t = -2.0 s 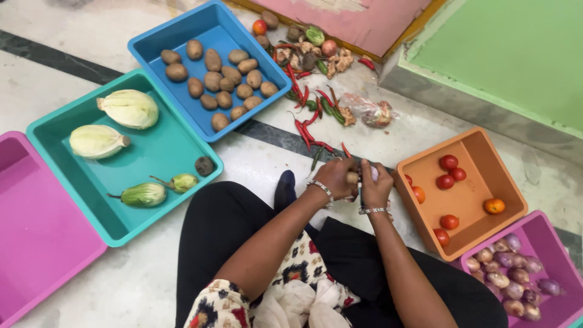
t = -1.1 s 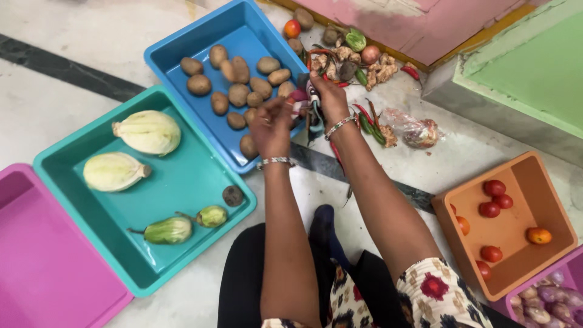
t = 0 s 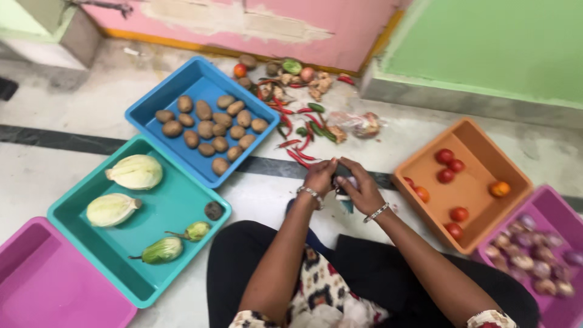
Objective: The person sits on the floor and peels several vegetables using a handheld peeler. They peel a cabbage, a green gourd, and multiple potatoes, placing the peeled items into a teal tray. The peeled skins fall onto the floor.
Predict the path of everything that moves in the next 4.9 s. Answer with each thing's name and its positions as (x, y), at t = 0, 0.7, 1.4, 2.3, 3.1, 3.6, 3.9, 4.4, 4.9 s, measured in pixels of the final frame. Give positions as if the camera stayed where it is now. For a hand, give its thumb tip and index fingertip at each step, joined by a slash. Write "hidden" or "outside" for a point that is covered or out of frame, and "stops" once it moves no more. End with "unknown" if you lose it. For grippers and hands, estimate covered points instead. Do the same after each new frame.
grey patterned cloth: (343, 179) (363, 187) (361, 186) (360, 186) (359, 182) (354, 185) (357, 185) (363, 187) (372, 185)
round dark brown root vegetable: hidden (346, 182) (349, 181) (348, 180) (348, 181) (346, 183) (345, 184) (350, 184) (357, 184)
left hand: (335, 159)/(341, 162) (349, 186)/(350, 171) (351, 193)/(349, 168) (357, 191)/(349, 174) (349, 192)/(346, 171) (346, 190)/(347, 174) (349, 191)/(348, 174) (347, 193)/(349, 175) (353, 192)/(356, 174)
right hand: (338, 179)/(341, 158) (366, 188)/(360, 172) (364, 177)/(361, 161) (363, 186)/(357, 171) (361, 178)/(362, 170) (355, 193)/(347, 175) (361, 192)/(353, 172) (365, 189)/(357, 175) (367, 181)/(366, 171)

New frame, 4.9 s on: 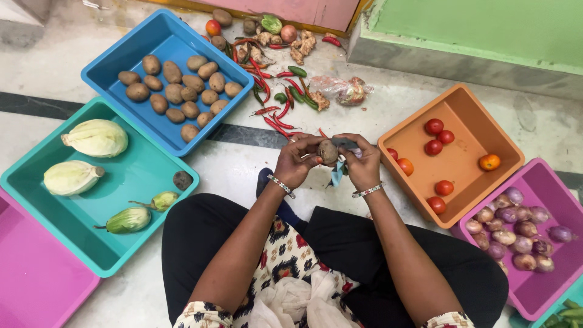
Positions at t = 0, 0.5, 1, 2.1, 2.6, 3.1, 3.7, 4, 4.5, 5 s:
grey patterned cloth: (343, 153) (344, 144) (321, 152) (336, 154) (349, 145) (322, 153) (329, 152) (336, 164) (351, 160) (347, 148)
round dark brown root vegetable: (328, 152) (325, 148) (310, 154) (322, 152) (323, 151) (324, 156) (324, 162) (324, 165) (338, 165) (329, 150)
left hand: (323, 161)/(326, 141) (316, 157)/(324, 135) (317, 162)/(317, 137) (323, 164)/(325, 139) (322, 164)/(328, 137) (321, 162)/(315, 137) (327, 165)/(322, 145) (335, 172)/(331, 152) (337, 176)/(338, 155) (330, 164)/(328, 141)
right hand: (339, 149)/(337, 138) (352, 136)/(350, 128) (319, 165)/(313, 144) (331, 151)/(333, 141) (343, 137)/(350, 132) (321, 158)/(317, 137) (326, 148)/(327, 142) (335, 143)/(341, 147) (347, 135)/(347, 150) (359, 132)/(350, 138)

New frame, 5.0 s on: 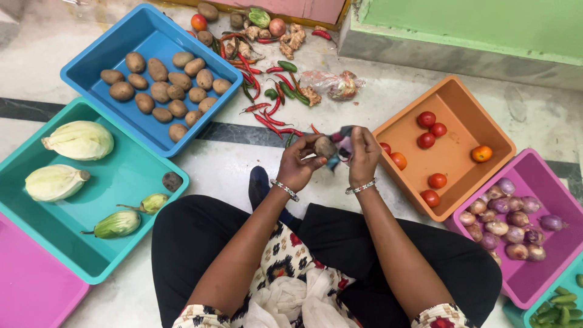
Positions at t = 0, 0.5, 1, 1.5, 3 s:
grey patterned cloth: (343, 145) (319, 151) (318, 153) (327, 152) (154, 167)
round dark brown root vegetable: (324, 147) (315, 147) (307, 147) hidden (186, 195)
left hand: (326, 161)/(323, 137) (313, 154)/(311, 140) (309, 148)/(311, 140) (319, 140)/(309, 141) (170, 195)/(165, 191)
right hand: (355, 129)/(345, 134) (313, 162)/(309, 135) (320, 154)/(316, 140) (320, 154)/(322, 140) (161, 171)/(140, 160)

